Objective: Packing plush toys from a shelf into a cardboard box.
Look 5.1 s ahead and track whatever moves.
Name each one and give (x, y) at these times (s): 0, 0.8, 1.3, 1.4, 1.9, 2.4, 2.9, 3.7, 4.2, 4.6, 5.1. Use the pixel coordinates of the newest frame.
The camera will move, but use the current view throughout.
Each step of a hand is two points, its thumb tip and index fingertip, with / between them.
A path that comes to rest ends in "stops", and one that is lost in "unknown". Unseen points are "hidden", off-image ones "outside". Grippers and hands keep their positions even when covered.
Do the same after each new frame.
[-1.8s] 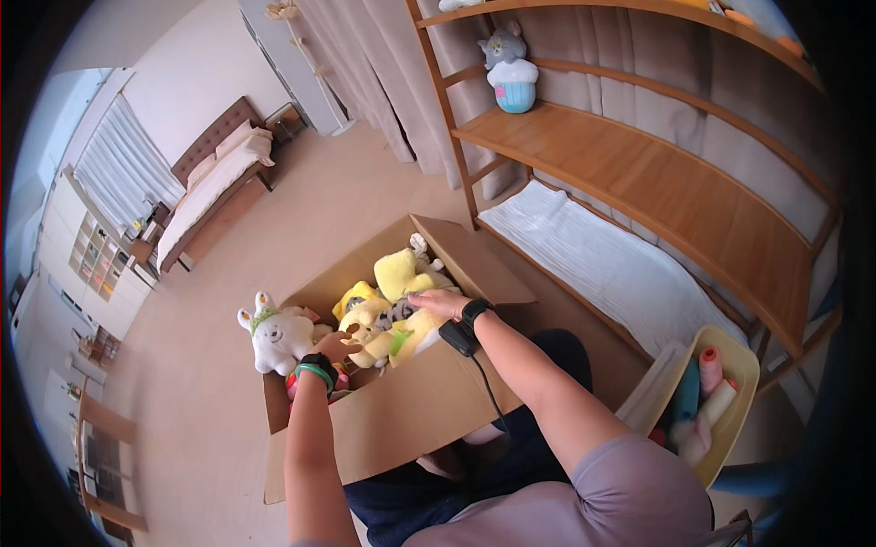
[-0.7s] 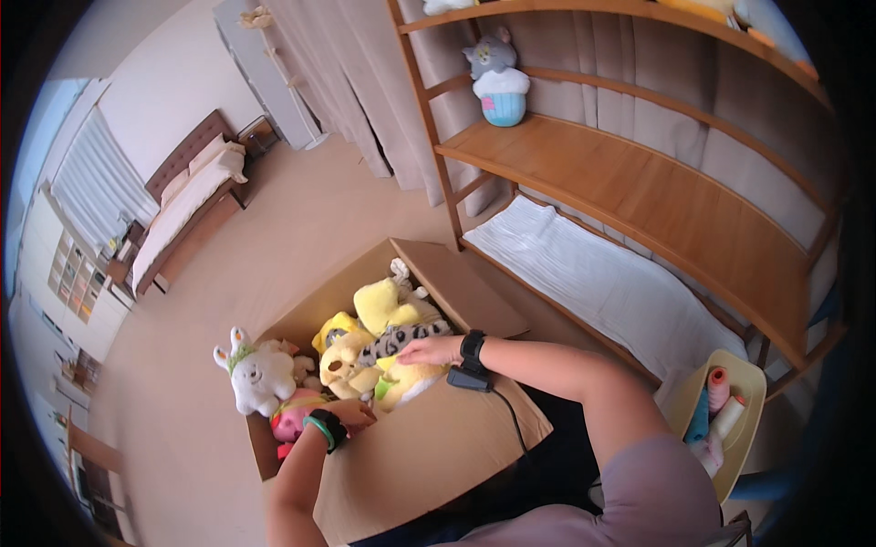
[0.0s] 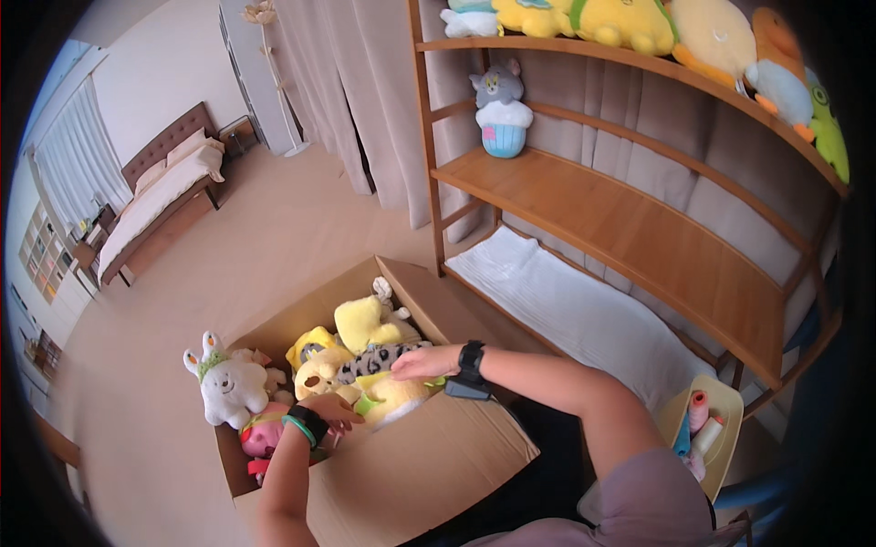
gray cat cupcake plush: (502, 111) (503, 113) (501, 124) (497, 128) (499, 135) (507, 142) (378, 236) (318, 319) (326, 327) (330, 332) (320, 332)
left hand: (362, 422)/(353, 422) (353, 381)/(346, 372) (355, 383)/(347, 370) (354, 383)/(347, 370) (354, 382)/(347, 368) (349, 378)/(343, 367) (329, 349)/(327, 328) (328, 360)/(311, 320) (335, 367)/(320, 327) (337, 373)/(327, 332) (290, 348)/(288, 344)
right hand: (391, 378)/(388, 372) (514, 122)/(535, 108) (516, 138)/(528, 129) (515, 141)/(524, 140) (515, 141)/(519, 131) (526, 131)/(524, 130) (403, 204)/(404, 202) (327, 289)/(339, 268) (333, 297)/(347, 278) (339, 307)/(348, 284) (335, 308)/(337, 293)

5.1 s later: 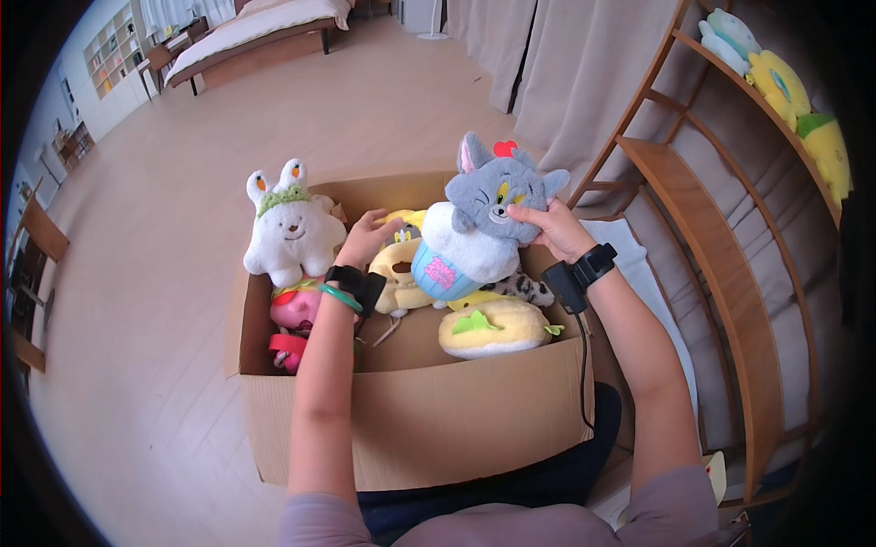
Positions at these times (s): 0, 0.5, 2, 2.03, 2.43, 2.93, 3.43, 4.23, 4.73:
gray cat cupcake plush: (478, 227) (410, 284) (410, 292) (411, 292) (417, 292) (413, 288) stops
left hand: (400, 221)/(390, 215) (380, 263)/(383, 264) (401, 271)/(393, 255) (401, 271)/(393, 255) (390, 269)/(388, 252) (383, 266)/(383, 253) (386, 264)/(383, 250) (383, 255)/(384, 244) (387, 249)/(386, 237)
right hand: (511, 210)/(507, 194) (422, 285)/(417, 252) (437, 290)/(441, 253) (440, 290)/(444, 254) (469, 301)/(472, 276) (484, 324)/(482, 299) (486, 324)/(484, 295) unknown

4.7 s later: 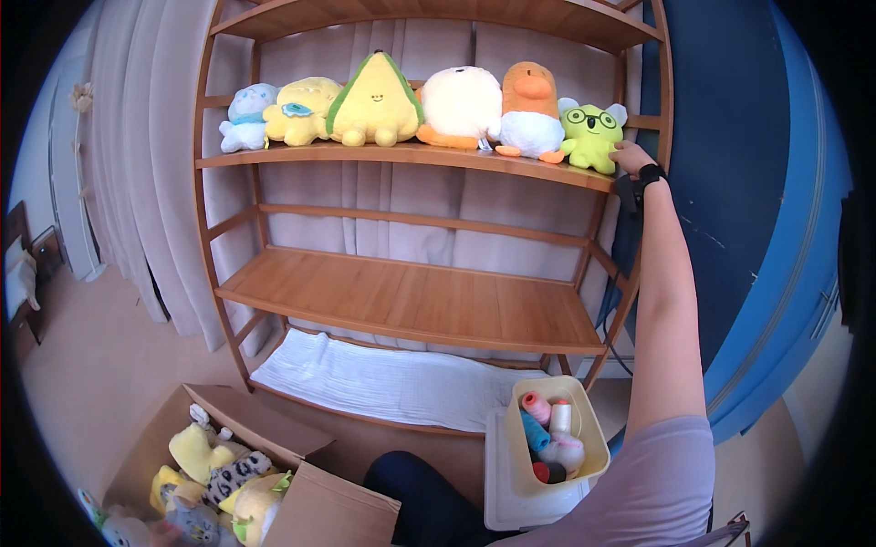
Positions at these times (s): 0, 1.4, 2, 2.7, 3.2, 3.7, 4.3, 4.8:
green koala plush with glasses: (591, 137) (595, 105) (137, 440) (119, 471) (148, 467) stops
left hand: (174, 514)/(168, 506) (159, 519)/(150, 508) (129, 509)/(151, 497) (127, 486)/(124, 479) (155, 485)/(137, 479) (156, 486)/(149, 487) (157, 493)/(154, 490) (160, 492)/(156, 490)
right hand: (612, 155)/(615, 153) (622, 83)/(623, 80) (166, 415)/(159, 399) (252, 485)/(247, 477) (277, 481)/(272, 477) (276, 482)/(273, 478) unknown

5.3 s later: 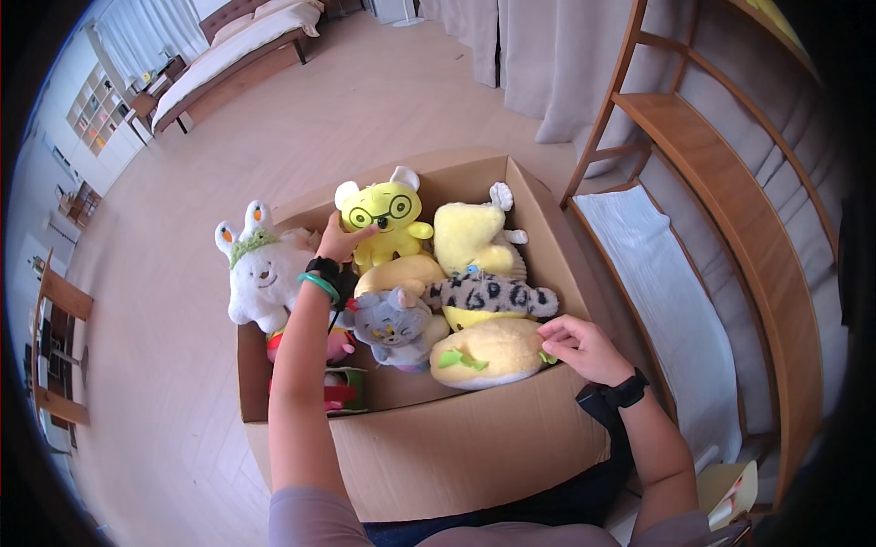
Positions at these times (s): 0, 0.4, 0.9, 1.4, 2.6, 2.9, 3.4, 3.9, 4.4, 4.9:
left hand: (376, 225)/(357, 215) (341, 221)/(325, 209) (366, 240)/(365, 229) (371, 244)/(371, 235) stops
right hand: (546, 347)/(544, 334) (539, 342)/(537, 332) (642, 307)/(634, 299) unknown

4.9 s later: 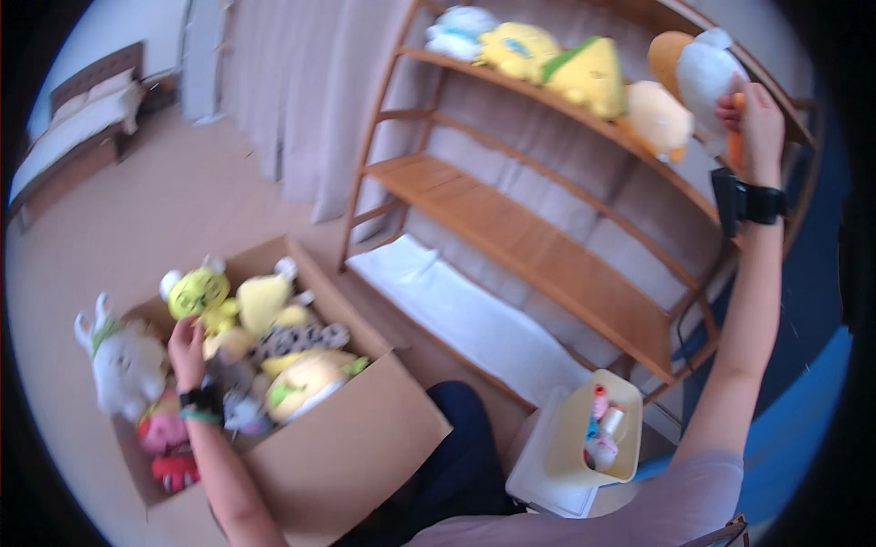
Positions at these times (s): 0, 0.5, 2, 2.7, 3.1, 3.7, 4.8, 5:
orange and white duck plush: (701, 79) (277, 236) (203, 307) stops
left hand: (199, 326)/(199, 317) (183, 310)/(219, 305) (205, 317)/(198, 289) (206, 319)/(191, 299) (186, 325)/(171, 317) (181, 331)/(173, 322) (176, 353)/(173, 347) (175, 351)/(174, 347)
right hand: (736, 74)/(729, 87) (301, 230)/(296, 246) (312, 379)/(306, 367) (315, 378)/(309, 368) (316, 382)/(310, 372) (465, 162)/(467, 152) (634, 136)/(626, 128) (637, 140)/(628, 133)

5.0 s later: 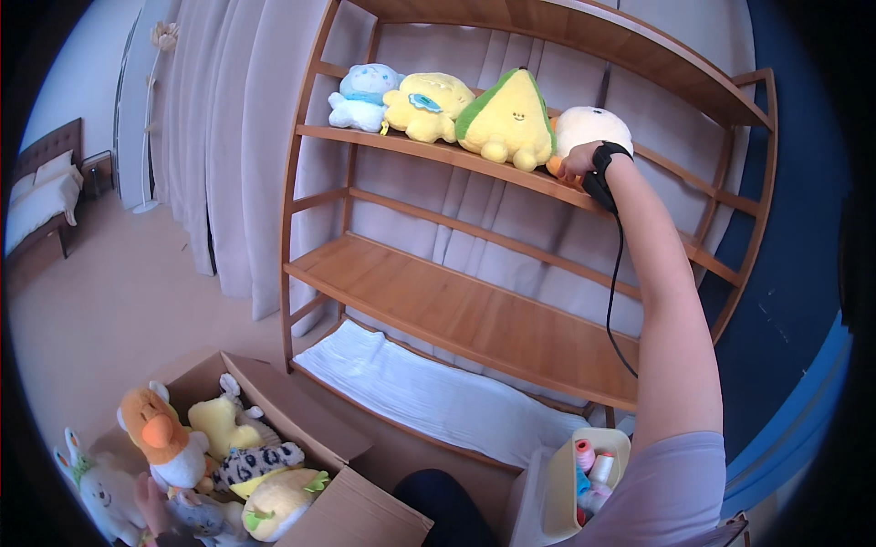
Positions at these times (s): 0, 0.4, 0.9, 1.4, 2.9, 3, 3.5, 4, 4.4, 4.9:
round cream and orange fish plush: (591, 141) (603, 161) (589, 170) (636, 163) (167, 494) (177, 502) (226, 534) (234, 541) stops
left hand: (147, 478)/(146, 473) (152, 478)/(151, 473) (150, 474)/(147, 468) (142, 468)/(138, 460) (167, 533)/(147, 501) (181, 540)/(154, 505) outside/(188, 536) outside/(202, 546) outside outside/(210, 546)
right hand: (574, 181)/(562, 173) (601, 184)/(594, 182) (602, 195)/(603, 178) (668, 125)/(676, 133) (193, 488)/(169, 426) (191, 507)/(166, 451) (238, 538)/(227, 513) (252, 540)/(244, 525) (245, 544)/(230, 521) (257, 492)/(246, 468)

